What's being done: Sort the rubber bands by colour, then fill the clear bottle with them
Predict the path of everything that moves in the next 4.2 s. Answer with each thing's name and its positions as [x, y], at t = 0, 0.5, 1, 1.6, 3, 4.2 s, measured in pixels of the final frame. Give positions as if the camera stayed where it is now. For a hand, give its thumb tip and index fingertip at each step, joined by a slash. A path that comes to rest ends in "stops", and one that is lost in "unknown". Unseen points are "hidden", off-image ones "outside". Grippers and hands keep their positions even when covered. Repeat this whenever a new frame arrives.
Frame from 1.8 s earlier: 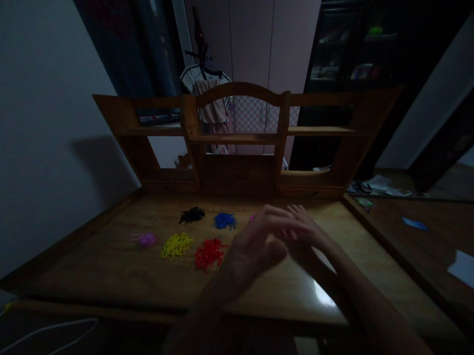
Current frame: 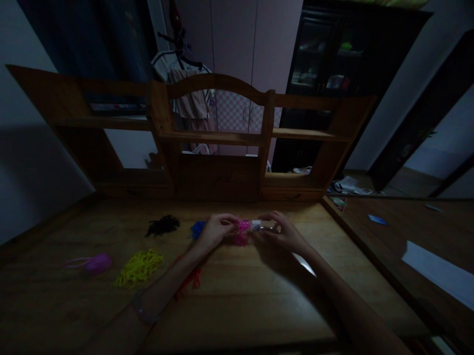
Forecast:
clear bottle: [261, 226] [263, 223] [258, 225] [260, 223] [269, 209] [263, 215]
left hand: [240, 225]/[239, 223] [244, 228]/[245, 219] [242, 221]/[239, 219] [243, 220]/[243, 217] [247, 238]/[254, 229] [244, 241]/[246, 244]
right hand: [264, 232]/[261, 219] [266, 229]/[263, 218] [263, 232]/[260, 219] [264, 232]/[261, 218] [275, 214]/[269, 209] [269, 223]/[265, 214]

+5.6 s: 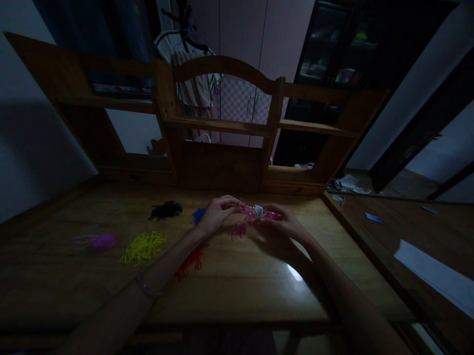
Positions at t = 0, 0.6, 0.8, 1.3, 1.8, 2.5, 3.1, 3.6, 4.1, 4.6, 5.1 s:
clear bottle: [260, 212] [260, 211] [260, 211] [281, 198] [286, 194] [286, 194] [287, 194] [290, 193] [284, 197] [262, 209] [260, 210]
pink rubber bands: [245, 217] [244, 220] [245, 220] [281, 215] [286, 210] [286, 211] [287, 209] [290, 210] [288, 213] [277, 215] [275, 216]
left hand: [243, 208]/[244, 207] [244, 207]/[243, 206] [241, 202]/[240, 199] [225, 224]/[225, 224] [239, 236]/[240, 233] [245, 229]/[256, 213] [252, 232]/[259, 217] [253, 232]/[260, 236] unknown
right hand: [264, 220]/[261, 210] [264, 220]/[260, 210] [264, 220]/[260, 210] [290, 201]/[277, 196] [293, 194]/[283, 191] [293, 195]/[283, 191] [293, 195]/[282, 191] [296, 195]/[286, 191] [290, 198]/[281, 195] [265, 218]/[263, 208] [264, 219]/[262, 207]

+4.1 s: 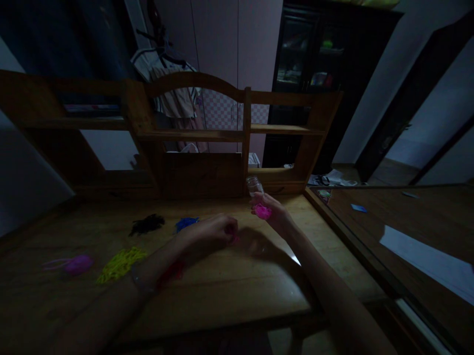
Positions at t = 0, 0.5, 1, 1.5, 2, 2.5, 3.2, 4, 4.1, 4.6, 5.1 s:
clear bottle: [258, 197] [241, 211] [240, 213] [239, 214] [240, 214] [255, 199] [253, 200] [253, 201] [252, 201] [243, 206] [237, 216]
pink rubber bands: [263, 212] [256, 215] [254, 217] [252, 218] [252, 217] [259, 213] [259, 212] [259, 213] [259, 213] [254, 216] [251, 220]
right hand: [263, 198]/[256, 195] [244, 220]/[242, 210] [243, 221]/[242, 210] [242, 223]/[240, 212] [241, 222]/[240, 212] [256, 201]/[250, 200] [255, 203]/[254, 201] [254, 203]/[253, 202] [254, 204]/[252, 202] [246, 213]/[245, 209] [240, 224]/[238, 216]

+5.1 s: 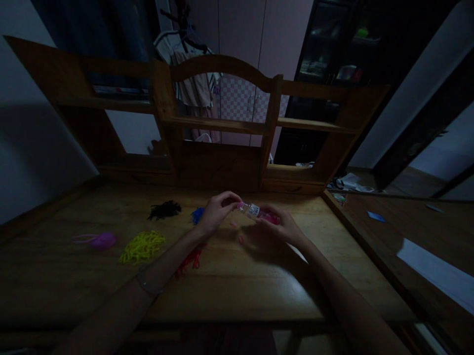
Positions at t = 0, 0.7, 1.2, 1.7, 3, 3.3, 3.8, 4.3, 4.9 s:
clear bottle: [257, 212] [258, 212] [281, 193] [279, 196] [286, 190] stops
pink rubber bands: [272, 218] [271, 217] [279, 207] [286, 205] [294, 200] stops
left hand: [242, 204]/[241, 203] [242, 205]/[240, 200] [231, 194]/[233, 186] [238, 243]/[239, 227] [271, 235]/[275, 236] [270, 234]/[277, 229] [266, 237]/[272, 237] unknown
right hand: [260, 221]/[257, 212] [260, 220]/[257, 212] [284, 198]/[276, 191] [276, 203]/[281, 195] [282, 199]/[287, 192] stops

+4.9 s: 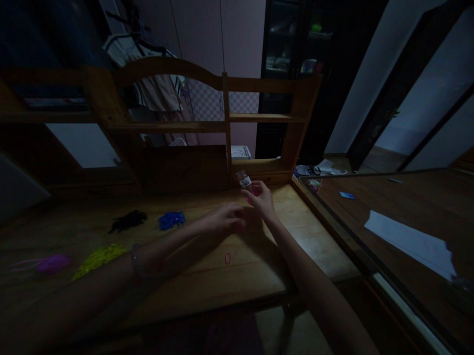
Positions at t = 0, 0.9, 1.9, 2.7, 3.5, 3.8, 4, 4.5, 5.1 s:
clear bottle: [247, 182] [248, 183] [246, 184] [224, 202] [217, 209] [217, 209] [219, 208] [243, 189] [243, 184]
pink rubber bands: [255, 189] [255, 190] [253, 191] [237, 204] [229, 211] [229, 210] [230, 210] [251, 195] [245, 196]
left hand: [244, 224]/[247, 219] [229, 219]/[226, 218] [226, 260]/[229, 260] [197, 199]/[195, 199] [200, 207]/[202, 207] [200, 206]/[201, 204] [195, 201]/[196, 202] [208, 226]/[208, 227] [243, 231]/[248, 233]
right hand: [244, 191]/[249, 186] [244, 191]/[249, 185] [243, 192]/[249, 186] [227, 211]/[226, 199] [220, 216]/[218, 205] [220, 216]/[218, 205] [222, 215]/[220, 203] [241, 195]/[245, 188] [243, 188]/[244, 183]

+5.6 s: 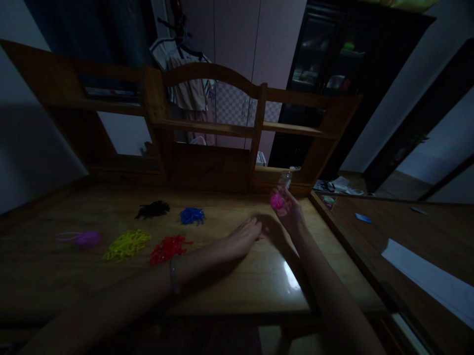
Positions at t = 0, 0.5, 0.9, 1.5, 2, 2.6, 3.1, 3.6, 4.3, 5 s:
clear bottle: [281, 189] [281, 191] [260, 197] [273, 192] [255, 207] [219, 223] [206, 216] [205, 216] [210, 212] [213, 208]
pink rubber bands: [277, 201] [278, 202] [264, 209] [268, 206] [256, 219] [232, 225] [216, 218] [215, 219] [219, 217] [222, 212]
blue rubber bands: [192, 215] [192, 215] [192, 215] [192, 215] [192, 215] [192, 215] [145, 210] [141, 207] [154, 207] [156, 204]
left hand: [259, 237]/[261, 240] [257, 206]/[257, 208] [253, 181]/[258, 181] [227, 166]/[229, 160] [204, 207]/[203, 196] [187, 193]/[199, 197] [190, 193]/[201, 198] [190, 191]/[202, 193] [200, 203]/[200, 195] [198, 202]/[204, 200]
right hand: [285, 190]/[278, 188] [282, 191]/[276, 189] [261, 204]/[262, 194] [278, 193]/[270, 187] [258, 212]/[252, 201] [226, 228]/[219, 217] [210, 222]/[206, 212] [208, 221]/[206, 209] [212, 218]/[211, 207] [216, 215]/[214, 202]

